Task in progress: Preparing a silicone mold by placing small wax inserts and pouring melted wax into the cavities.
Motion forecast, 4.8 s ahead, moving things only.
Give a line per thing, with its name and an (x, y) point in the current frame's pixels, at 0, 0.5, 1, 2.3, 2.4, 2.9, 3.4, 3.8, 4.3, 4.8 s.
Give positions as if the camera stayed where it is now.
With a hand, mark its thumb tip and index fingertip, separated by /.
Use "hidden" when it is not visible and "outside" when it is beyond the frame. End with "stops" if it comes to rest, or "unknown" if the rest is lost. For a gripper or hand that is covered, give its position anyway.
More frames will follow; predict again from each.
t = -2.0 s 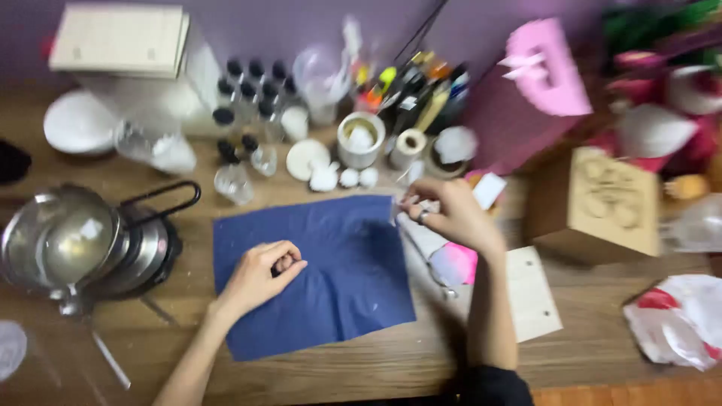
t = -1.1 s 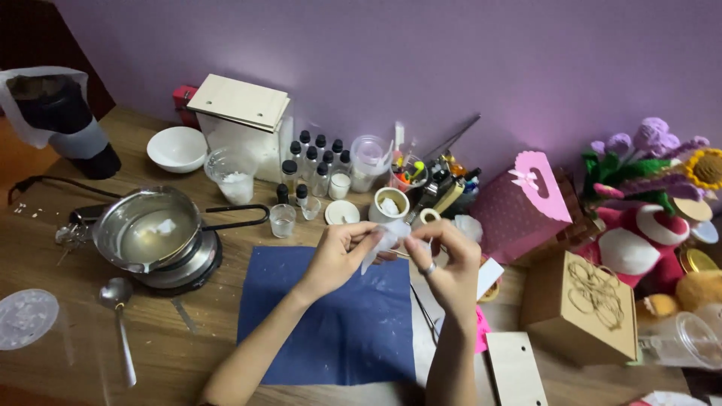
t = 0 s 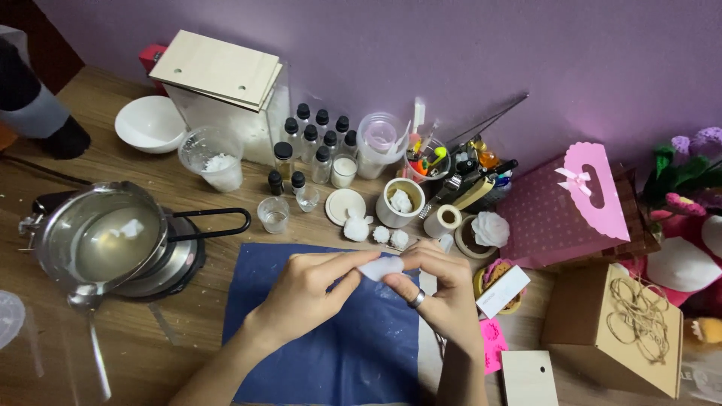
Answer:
thin white wax sheet: (380, 267) (377, 271) (374, 273) (367, 265) (366, 265) (380, 253) (362, 256) (357, 235) (352, 214) (353, 224)
left hand: (357, 268)/(378, 252) (367, 270)/(382, 254) (372, 273)/(385, 270) (368, 252)/(389, 246) (367, 251)/(388, 247) (371, 258)/(380, 240) (355, 247)/(366, 249) (363, 237)/(368, 231) (353, 220)/(356, 199) (354, 239)/(356, 205)
right hand: (384, 278)/(386, 274) (380, 284)/(385, 272) (379, 278)/(386, 275) (383, 262)/(388, 261) (384, 265)/(389, 262) (397, 261)/(401, 263) (432, 253)/(440, 251) (245, 258)/(251, 253) (147, 250)/(135, 228) (383, 278)/(376, 244)

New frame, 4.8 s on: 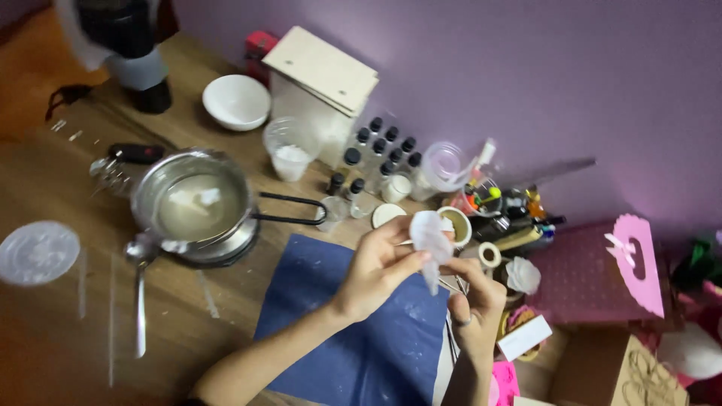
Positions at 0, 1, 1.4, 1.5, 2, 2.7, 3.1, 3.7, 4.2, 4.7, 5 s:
thin white wax sheet: (430, 240) (429, 268) (425, 266) (414, 258) (412, 278) (378, 252) (392, 221) (405, 239) (388, 244) (369, 245) (378, 242)
left hand: (432, 255)/(438, 223) (453, 275)/(455, 259) (450, 269)/(450, 258) (440, 262)/(440, 251) (443, 282)/(448, 257) (369, 233)/(405, 227) (400, 212)/(423, 201) (408, 237)/(419, 222) (397, 241)/(414, 223) (365, 236)/(384, 212) (363, 236)/(393, 214)
right hand: (456, 298)/(439, 263) (475, 291)/(467, 280) (472, 296)/(467, 283) (480, 293)/(472, 285) (375, 248)/(378, 251) (383, 278)/(313, 205) (392, 233)/(410, 217) (441, 237)/(441, 242) (400, 218)/(397, 217) (274, 207)/(237, 162) (356, 227)/(353, 219)

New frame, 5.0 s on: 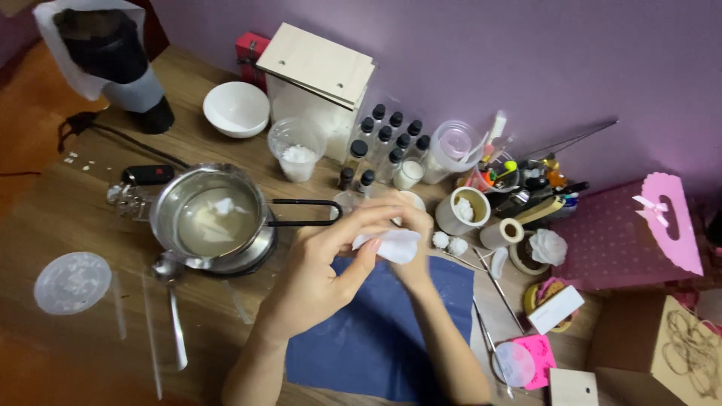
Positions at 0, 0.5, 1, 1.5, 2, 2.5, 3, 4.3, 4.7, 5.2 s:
thin white wax sheet: (391, 245) (436, 258) (452, 252) (458, 251) (456, 250) (462, 256) (464, 254) (458, 254) (468, 257) (455, 256)
left hand: (375, 241)/(403, 215) (442, 255)/(447, 245) (442, 247)/(458, 239) (442, 245)/(456, 241) (436, 244)/(451, 242) (447, 249)/(458, 250) (443, 243)/(450, 245) (453, 246)/(466, 246) stops
right hand: (368, 228)/(364, 219) (447, 253)/(444, 255) (460, 247)/(459, 244) (470, 243)/(466, 243) (473, 244)/(469, 244) (462, 255)/(459, 248) (474, 252)/(480, 249) (449, 268)/(459, 238) (474, 253)/(483, 249) (442, 253)/(441, 250)

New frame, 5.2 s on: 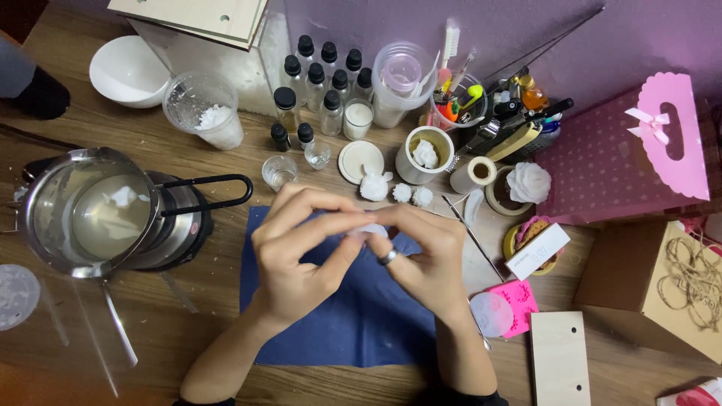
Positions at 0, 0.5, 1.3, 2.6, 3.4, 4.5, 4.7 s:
thin white wax sheet: (370, 231) (379, 227) (346, 226) (366, 222) (389, 212) hidden hidden
left hand: (362, 221)/(370, 219) (361, 219)/(376, 220) (339, 208)/(351, 207) (360, 213)/(385, 204) (397, 214)/(413, 193) (361, 179)/(349, 220) (248, 145)/(256, 205)
right hand: (360, 227)/(359, 223) (375, 224)/(374, 225) (410, 217)/(414, 203) (417, 215)/(418, 210) (391, 209)/(405, 182) (428, 227)/(438, 222) (441, 197)/(447, 197)

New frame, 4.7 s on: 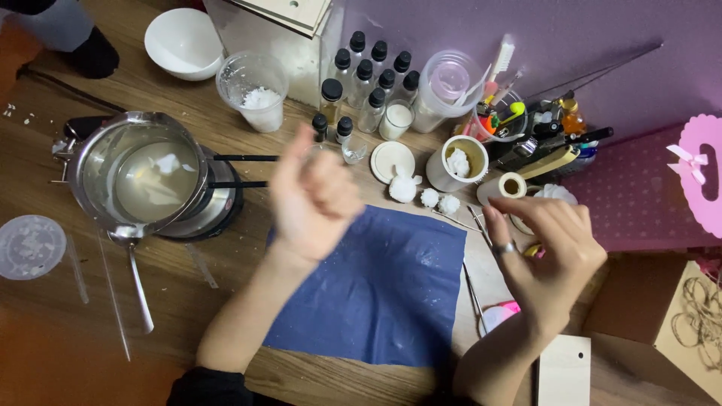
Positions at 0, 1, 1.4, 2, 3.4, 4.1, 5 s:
thin white wax sheet: hidden hidden hidden (353, 176) hidden (153, 193) (153, 193)
small clear plastic cup mold: (353, 148) (355, 180) (392, 246) (384, 250) stops
left hand: (307, 128)/(304, 188) (209, 126)/(220, 215) (253, 159)/(246, 244) (333, 150)/(367, 133) (39, 164)/(67, 153) (115, 148)/(119, 140) (122, 164)/(120, 157)
right hand: (485, 204)/(491, 205) (347, 185)/(361, 158) (382, 259)/(389, 242) (379, 272)/(386, 246) (424, 261)/(412, 251) (429, 257)/(417, 248) (429, 257)/(418, 250)

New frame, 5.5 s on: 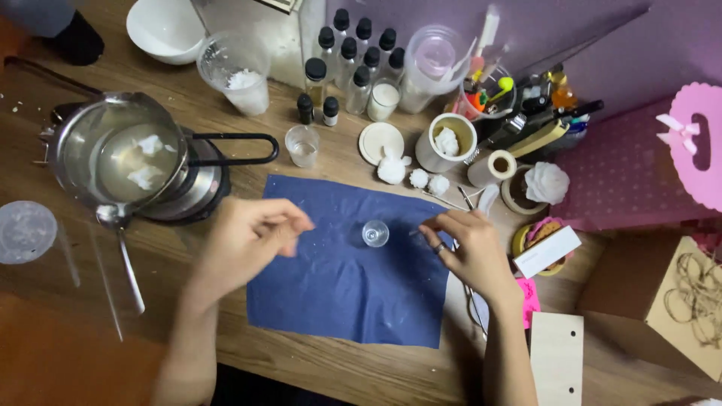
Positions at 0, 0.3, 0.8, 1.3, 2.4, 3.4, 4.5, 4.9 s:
steel melting pot with black handle: (120, 155) (120, 155) (133, 171) (253, 199) (372, 208) (407, 210) (404, 195) (403, 194)
left hand: (299, 210)/(307, 224) (210, 147)/(237, 156) (181, 178)/(199, 179) (264, 256)/(280, 265) (429, 236)/(444, 242) (338, 168)/(338, 168) (350, 174)/(343, 186) (348, 175)/(343, 184)
right hand: (421, 232)/(424, 234) (429, 230)/(434, 232) (460, 251)/(466, 259) (454, 254)/(467, 256) (434, 276)/(457, 279) (475, 236)/(504, 263) (465, 222)/(483, 251) (465, 220)/(479, 249)

